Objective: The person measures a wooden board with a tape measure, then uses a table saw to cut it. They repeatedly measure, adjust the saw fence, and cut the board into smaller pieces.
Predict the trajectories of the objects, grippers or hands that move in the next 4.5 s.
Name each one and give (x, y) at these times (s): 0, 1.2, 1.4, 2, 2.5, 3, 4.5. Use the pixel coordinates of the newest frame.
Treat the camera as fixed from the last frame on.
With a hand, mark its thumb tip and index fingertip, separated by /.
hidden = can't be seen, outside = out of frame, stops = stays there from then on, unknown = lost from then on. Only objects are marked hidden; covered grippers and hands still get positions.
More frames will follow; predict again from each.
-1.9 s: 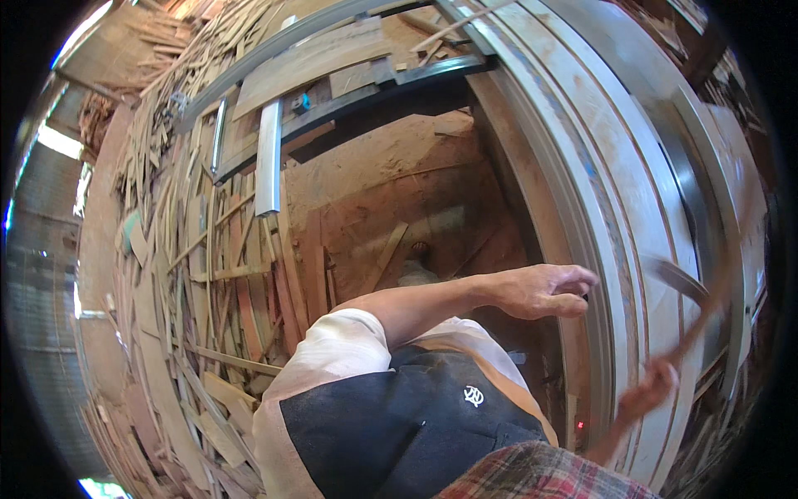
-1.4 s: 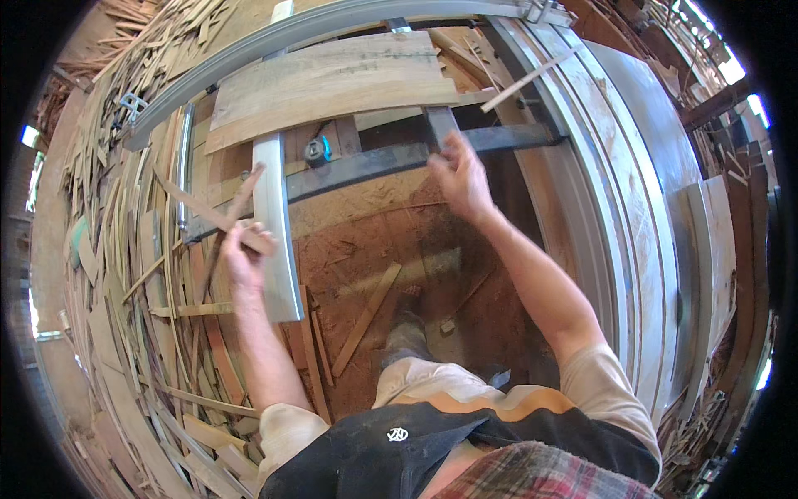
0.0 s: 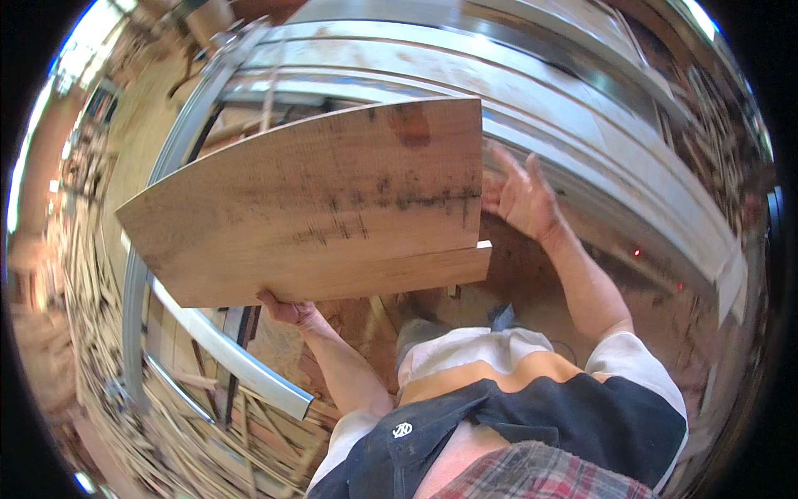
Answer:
wide wooden board: (324, 206) (509, 252) (507, 239) (657, 183) (724, 260) (695, 187) (629, 118)
left hand: (254, 299)/(258, 268) (473, 230)/(491, 226) (475, 231)/(490, 217) (690, 197)/(680, 176) (732, 253)/(742, 243) (724, 176)/(736, 185) (635, 131)/(634, 137)
right hand: (515, 173)/(470, 168) (663, 312)/(650, 307) (656, 305)/(645, 302) (600, 270)/(587, 266) (739, 294)/(749, 291) (722, 261)/(720, 259) (679, 146)/(674, 147)

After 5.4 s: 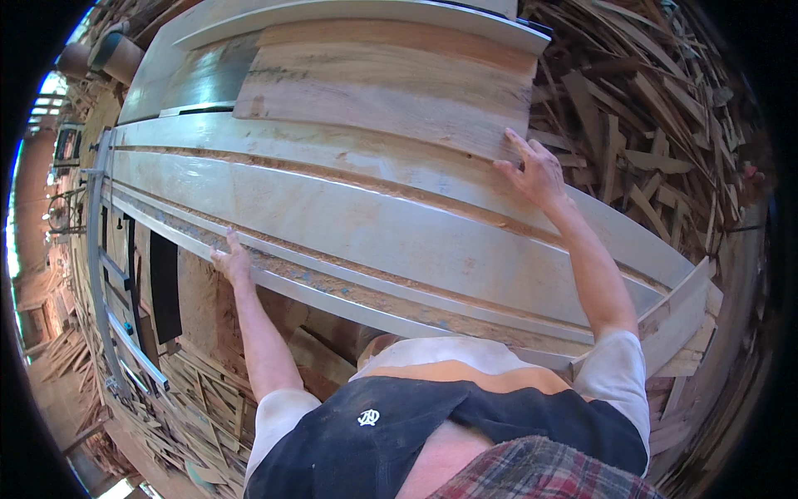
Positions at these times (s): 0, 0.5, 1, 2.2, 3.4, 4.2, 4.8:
wide wooden board: (393, 87) (376, 81) (352, 78) (311, 77) (259, 86) (230, 83) (166, 122)
long wooden offcut strip: hidden hidden hidden hidden hidden (208, 112) (178, 192)
left hand: (230, 229)/(212, 246) (246, 229)/(218, 246) (249, 229)/(220, 245) (181, 216)/(171, 230) (180, 217)/(171, 230) stops
right hand: (499, 165)/(510, 130) (480, 160)/(490, 127) (441, 148)/(451, 115) (413, 52)/(379, 42) (326, 45)/(290, 42) (275, 48)/(246, 48) (173, 122)/(167, 117)

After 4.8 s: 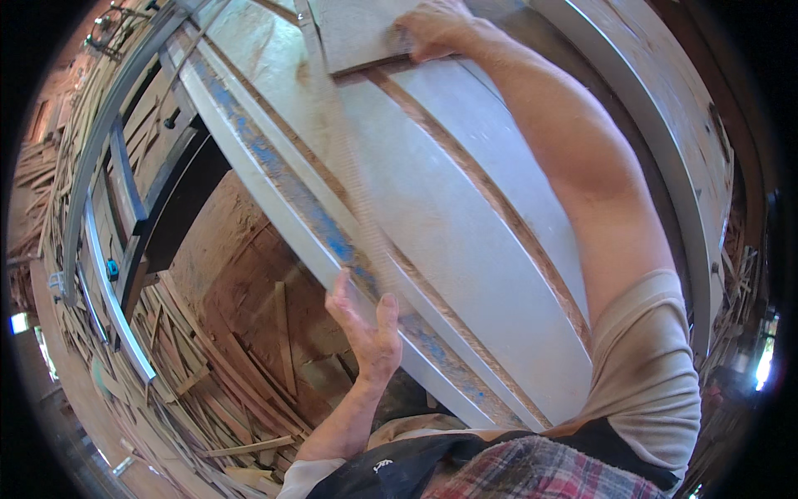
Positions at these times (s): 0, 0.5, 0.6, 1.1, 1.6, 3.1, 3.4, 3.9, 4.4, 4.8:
wide wooden board: (368, 27) (367, 15) (368, 15) (369, 11) (371, 167) (515, 418) (515, 418) (519, 422) stops
long wooden offcut strip: (349, 175) (250, 197) (218, 255) hidden hidden hidden hidden hidden hidden hidden
thin wooden stick: (178, 69) (178, 69) (178, 69) (178, 69) (178, 69) (178, 69) (178, 69) (206, 75) (194, 258) hidden
sliding saw table with crosscut frame: (411, 212) (411, 212) (411, 212) (411, 212) (411, 212) (549, 251) (535, 253) (498, 241) (498, 241) (483, 222)
left hand: (391, 296)/(338, 268) (283, 338)/(258, 324) (268, 354)/(243, 343) (320, 48)/(282, 58) (265, 279)/(257, 273) (473, 491)/(471, 482) (313, 431)/(311, 417) (169, 191)/(148, 181) (213, 367)/(209, 361) (167, 298)/(149, 273)
right hand: (422, 59)/(407, 34) (379, 42)/(417, 19) (379, 44)/(417, 20) (377, 51)/(414, 23) (366, 385)/(404, 331) (579, 471)/(578, 462) (579, 485)/(572, 478) (513, 476)/(505, 453) (531, 464)/(527, 445) (536, 459)/(531, 439)

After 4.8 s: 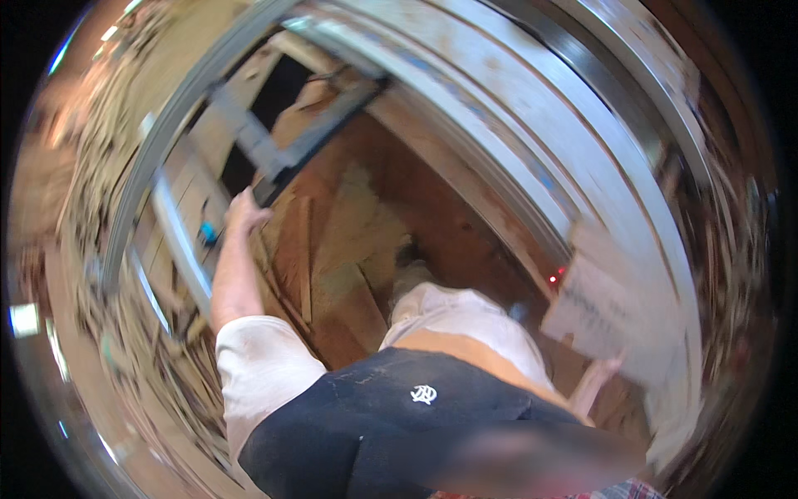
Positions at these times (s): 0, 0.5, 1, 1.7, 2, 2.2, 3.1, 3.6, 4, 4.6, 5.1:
wide wooden board: (611, 309) (614, 279) (532, 166) (478, 71) (469, 71) (467, 70) (477, 85) (498, 79) (512, 85) (524, 76) (525, 78)
metal flip stop with black knob: outside outside outside outside outside outside outside (284, 5) (175, 121) (166, 139) (187, 95)
sliding saw table with crosscut frame: (561, 143) (530, 106) (474, 65) (391, 13) stops
left hand: (268, 212)/(247, 189) (277, 194)/(250, 175) (278, 218)/(258, 191) (265, 13)/(263, 4) outside outside outside (246, 16)/(239, 20) (162, 127)/(158, 123) (152, 147)/(148, 140) (171, 117)/(167, 111)
right hand: (628, 349)/(617, 338) (639, 330)/(630, 313) (592, 209)/(575, 200) (540, 86)/(532, 97) (532, 86)/(526, 100) (533, 85)/(527, 99) (542, 85)/(540, 102) (554, 79)/(555, 98) (565, 83)/(563, 97) (574, 78)/(570, 93) (577, 83)/(573, 99)

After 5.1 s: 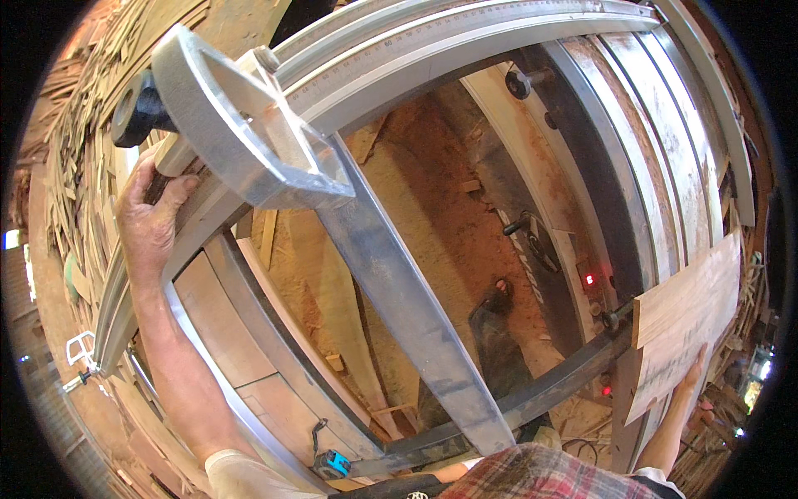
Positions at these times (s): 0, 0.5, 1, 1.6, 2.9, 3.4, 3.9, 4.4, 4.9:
metal flip stop with black knob: (231, 125) (236, 122) (212, 146) (160, 230) (183, 187) (189, 190) (198, 189) (197, 195) (193, 168)
left hand: (184, 184)/(170, 154) (191, 174)/(177, 142) (166, 195)/(148, 166) (143, 219)/(129, 195) (151, 233)/(141, 214) (152, 229)/(149, 210) (159, 221)/(152, 201) (163, 221)/(153, 195) (156, 215)/(148, 191)
right hand: (706, 344)/(692, 335) (706, 346)/(692, 339) (705, 333)/(707, 339) (269, 304)/(250, 214) (420, 127)/(355, 76) (408, 151)/(388, 86) (404, 374)/(411, 290) (403, 371)/(409, 291) (396, 199)/(412, 112)

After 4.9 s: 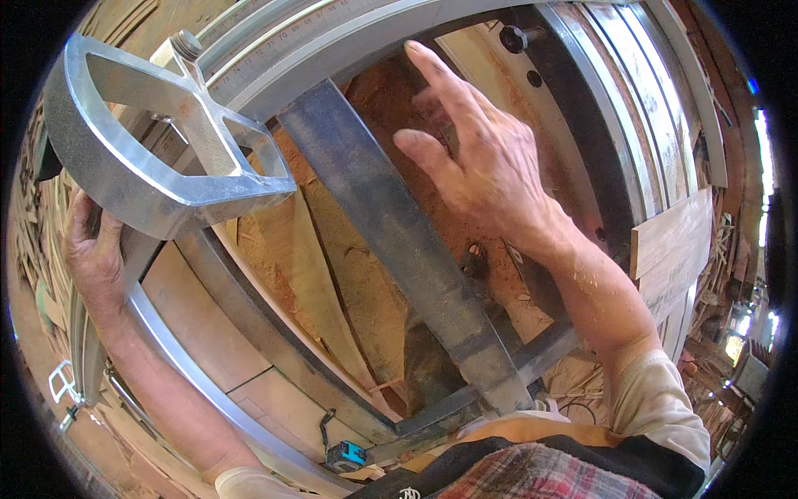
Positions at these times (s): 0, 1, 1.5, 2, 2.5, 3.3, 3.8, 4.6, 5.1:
metal flip stop with black knob: (156, 137) (158, 167) (159, 168) (161, 163) (166, 160) (257, 24) (343, 14) (345, 12) outside
left hand: (115, 204)/(104, 179) (118, 212)/(109, 185) (119, 213)/(109, 188) (121, 205)/(112, 179) (123, 204)/(113, 178) (175, 109)/(159, 86) (213, 79)/(191, 60) (219, 75)/(198, 58) unknown
right hand: (404, 146)/(423, 52) (382, 103)/(371, 13) (394, 94)/(397, 8) (401, 87)/(386, 7) (385, 93)/(360, 15) (371, 145)/(383, 76) (376, 269)/(393, 169) (374, 261)/(388, 165) (450, 301)/(476, 225)

